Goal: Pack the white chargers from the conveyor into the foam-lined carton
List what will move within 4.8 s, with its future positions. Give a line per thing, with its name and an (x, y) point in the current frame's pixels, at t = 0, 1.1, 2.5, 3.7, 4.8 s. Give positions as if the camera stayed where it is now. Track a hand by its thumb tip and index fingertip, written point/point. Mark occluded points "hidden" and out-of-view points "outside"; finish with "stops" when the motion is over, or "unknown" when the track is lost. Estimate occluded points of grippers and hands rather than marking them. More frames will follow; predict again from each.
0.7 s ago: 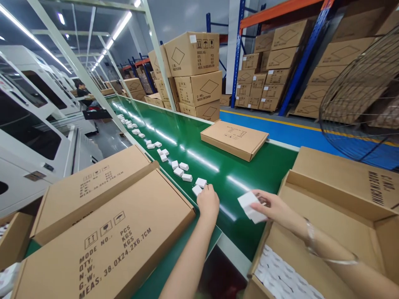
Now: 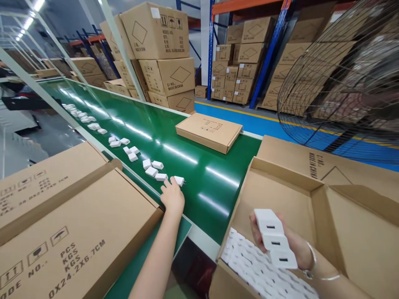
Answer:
stack of white chargers: hidden hidden (177, 190) (197, 173) (204, 203)
white charger: (178, 180) (189, 185) hidden (186, 192) hidden
left hand: (175, 189)/(173, 182) (185, 189)/(192, 182) (208, 205)/(211, 196) (199, 199)/(196, 193) (183, 200)/(188, 195)
right hand: (277, 213)/(252, 224) (271, 217)/(248, 232) (180, 192)/(178, 190) (197, 176)/(196, 172) (204, 210)/(200, 199)

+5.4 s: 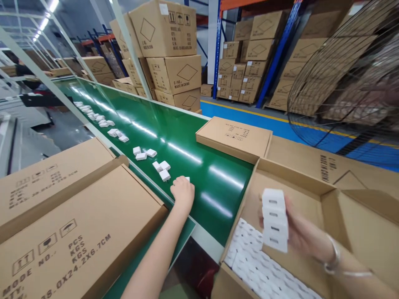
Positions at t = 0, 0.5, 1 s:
stack of white chargers: (274, 218) (305, 255) (304, 255)
white charger: (186, 179) (208, 182) (210, 184)
left hand: (187, 183)/(180, 182) (197, 188)/(196, 179) (200, 191)/(195, 181)
right hand: (279, 197)/(256, 203) (309, 221)/(281, 229) (306, 222)/(278, 230)

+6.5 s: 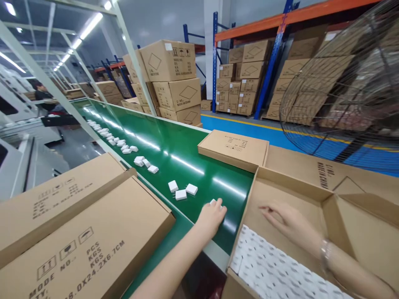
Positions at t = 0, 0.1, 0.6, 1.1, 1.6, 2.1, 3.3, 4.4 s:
stack of white chargers: hidden hidden (192, 192) (189, 198) (213, 200) (210, 204) (284, 241) (275, 221)
white charger: (173, 186) (173, 186) (173, 186) (173, 186) (173, 186) (173, 186) (198, 195) (203, 199)
right hand: (262, 210)/(256, 210) (243, 201)/(238, 199) (189, 192)/(190, 189) (189, 198)/(189, 195) (217, 206)/(212, 198) (211, 211)/(206, 202) (286, 215)/(264, 222) (270, 213)/(264, 212)

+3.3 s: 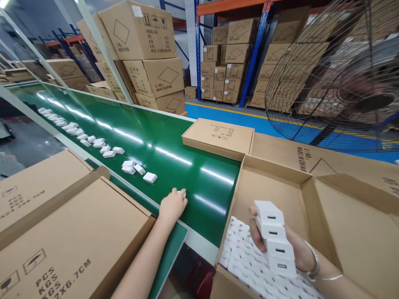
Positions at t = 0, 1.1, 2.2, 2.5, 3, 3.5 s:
stack of white chargers: (274, 237) (263, 213) (261, 221) (285, 227) hidden hidden
left hand: (184, 197)/(184, 191) (189, 202)/(185, 197) (233, 228)/(237, 211) (199, 206)/(205, 203) (177, 197)/(182, 191) (175, 194)/(179, 190)
right hand: (275, 208)/(253, 217) (259, 206)/(252, 204) (262, 214)/(260, 211) (279, 219)/(285, 223) (245, 194)/(245, 198) (159, 186)/(164, 182)

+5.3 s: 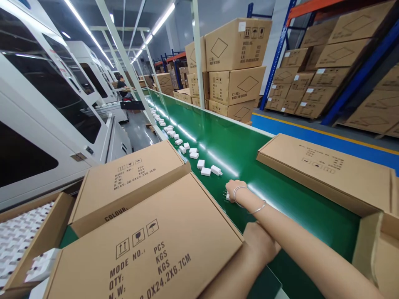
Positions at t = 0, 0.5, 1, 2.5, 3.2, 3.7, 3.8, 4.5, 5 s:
stack of white chargers: hidden (200, 166) (210, 169) (282, 239) (290, 248) outside hidden hidden hidden

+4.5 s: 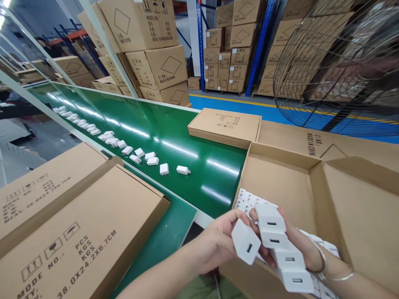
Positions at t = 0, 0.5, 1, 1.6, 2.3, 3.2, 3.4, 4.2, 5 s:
stack of white chargers: (282, 248) (281, 248) (299, 197) (303, 215) hidden hidden hidden hidden hidden
white charger: (246, 241) (246, 241) (274, 201) (292, 208) hidden hidden hidden hidden hidden
white charger: (183, 170) (183, 170) (183, 170) (183, 170) (202, 176) (191, 196) (193, 196) hidden hidden
stack of white chargers: hidden hidden hidden hidden hidden (168, 173) (172, 176) (202, 182) (266, 214)
left hand: (242, 261)/(246, 225) (246, 260)/(248, 226) (275, 214)/(272, 196) (296, 220)/(293, 206) (207, 180)/(213, 172) (189, 198)/(187, 192) (189, 203)/(185, 190) (195, 185)/(196, 179) (198, 184)/(202, 183)
right hand: (273, 207)/(254, 232) (272, 208)/(254, 231) (296, 204)/(297, 197) (304, 216)/(301, 224) (287, 196)/(291, 209) (168, 175)/(168, 171) (170, 180)/(172, 173) (201, 189)/(198, 183) (264, 189)/(244, 200)

